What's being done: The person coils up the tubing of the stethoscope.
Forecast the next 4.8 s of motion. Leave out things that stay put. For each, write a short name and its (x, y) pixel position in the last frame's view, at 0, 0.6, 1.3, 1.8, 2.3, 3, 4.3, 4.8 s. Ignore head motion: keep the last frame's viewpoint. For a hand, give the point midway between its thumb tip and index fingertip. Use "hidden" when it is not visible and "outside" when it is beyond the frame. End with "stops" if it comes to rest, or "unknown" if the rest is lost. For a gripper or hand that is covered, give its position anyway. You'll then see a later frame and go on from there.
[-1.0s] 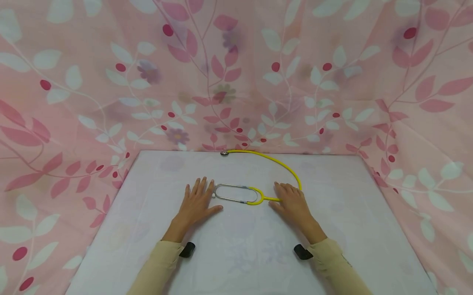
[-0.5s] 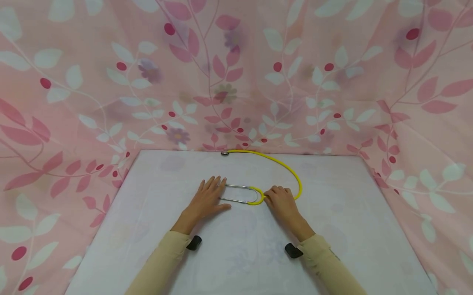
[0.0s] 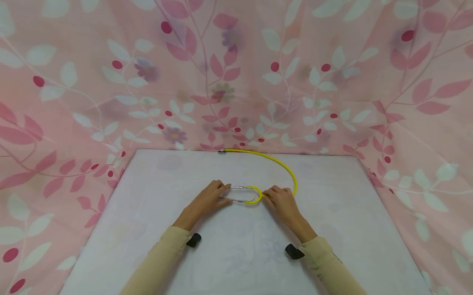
yellow stethoscope: (261, 195) (262, 196) (264, 202) (262, 201) (259, 196) (246, 186) (252, 192) (249, 188)
left hand: (229, 195) (229, 196) (230, 200) (243, 203) (241, 199) (224, 189) (238, 196) (235, 190)
right hand: (262, 197) (263, 199) (276, 185) (249, 194) (242, 198) (238, 208) (244, 188) (236, 193)

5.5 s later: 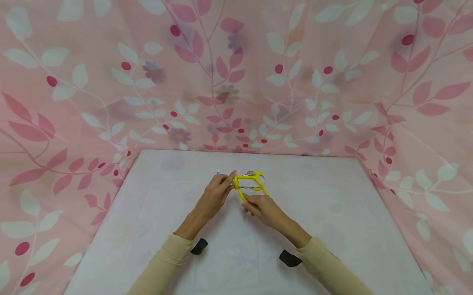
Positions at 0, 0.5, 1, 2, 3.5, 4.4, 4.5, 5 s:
yellow stethoscope: (247, 179) (245, 180) (248, 189) (252, 186) (244, 184) (251, 190) stops
left hand: (233, 182) (232, 184) (238, 191) (242, 187) (234, 184) (241, 191) stops
right hand: (239, 205) (245, 201) (246, 184) (248, 186) (252, 200) (252, 178) (253, 178) (256, 184)

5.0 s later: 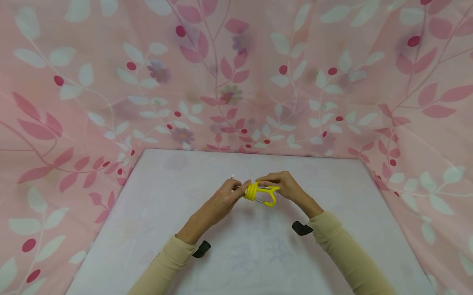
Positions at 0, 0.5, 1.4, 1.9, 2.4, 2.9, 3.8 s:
yellow stethoscope: (256, 191) (251, 183) (247, 181) (247, 184) (248, 188) stops
left hand: (245, 192) (242, 183) (236, 182) (238, 184) (240, 188) stops
right hand: (259, 184) (248, 194) (248, 206) (252, 199) (249, 202) (253, 199) (260, 195)

